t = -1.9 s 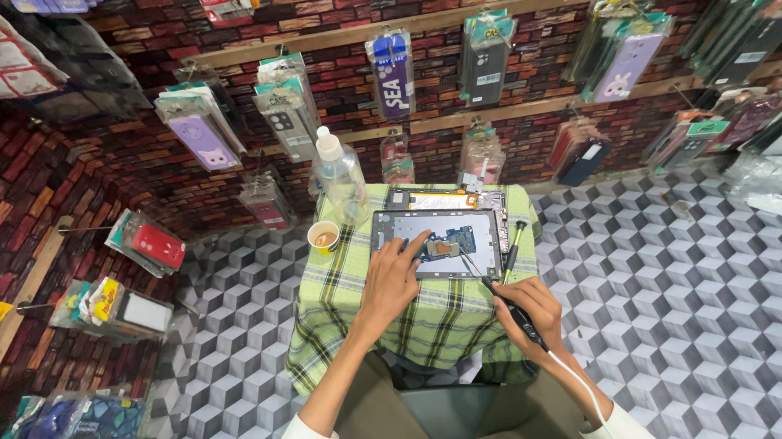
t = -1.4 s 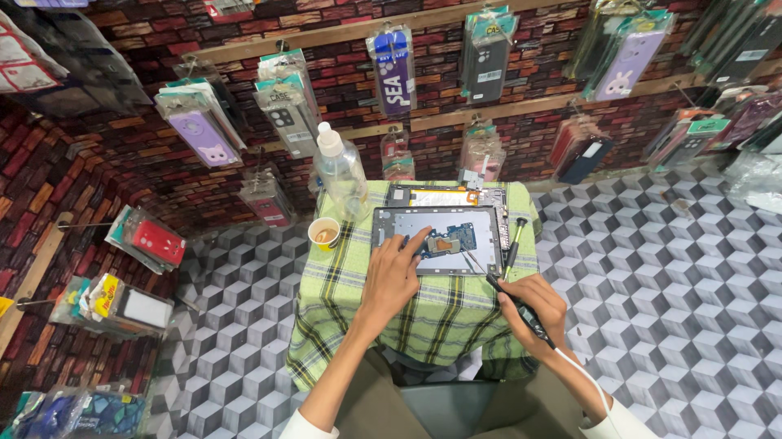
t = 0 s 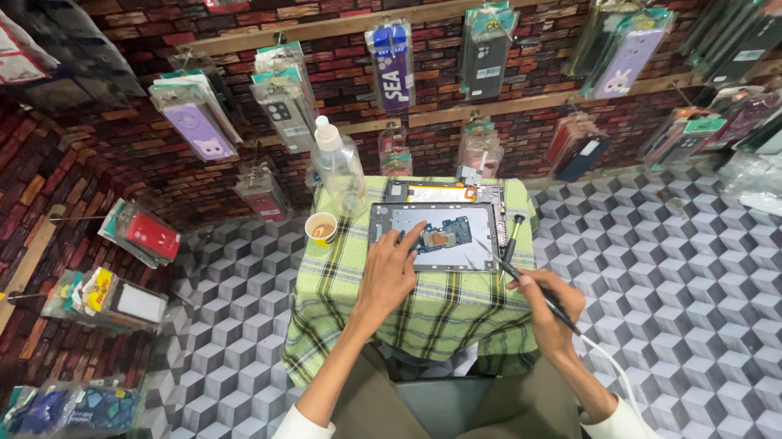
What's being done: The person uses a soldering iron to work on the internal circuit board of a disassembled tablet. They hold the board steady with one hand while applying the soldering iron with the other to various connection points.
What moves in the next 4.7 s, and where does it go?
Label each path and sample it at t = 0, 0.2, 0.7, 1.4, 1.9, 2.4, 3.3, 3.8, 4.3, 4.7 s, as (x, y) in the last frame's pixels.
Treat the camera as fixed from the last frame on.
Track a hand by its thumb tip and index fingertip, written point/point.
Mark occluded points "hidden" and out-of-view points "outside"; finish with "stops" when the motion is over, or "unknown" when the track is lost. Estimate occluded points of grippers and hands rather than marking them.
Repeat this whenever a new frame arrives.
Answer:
black soldering iron: (529, 285) (516, 291) (512, 292) (509, 292) (512, 293) (510, 293) (514, 292) (513, 292) (509, 286) (501, 285)
right hand: (524, 279)/(517, 271) (511, 284)/(507, 277) (505, 286)/(504, 276) (506, 286)/(503, 276) (508, 285)/(505, 277) (506, 286)/(504, 277) (509, 285)/(507, 279) (506, 284)/(506, 278) (498, 281)/(502, 268) (491, 283)/(495, 268)

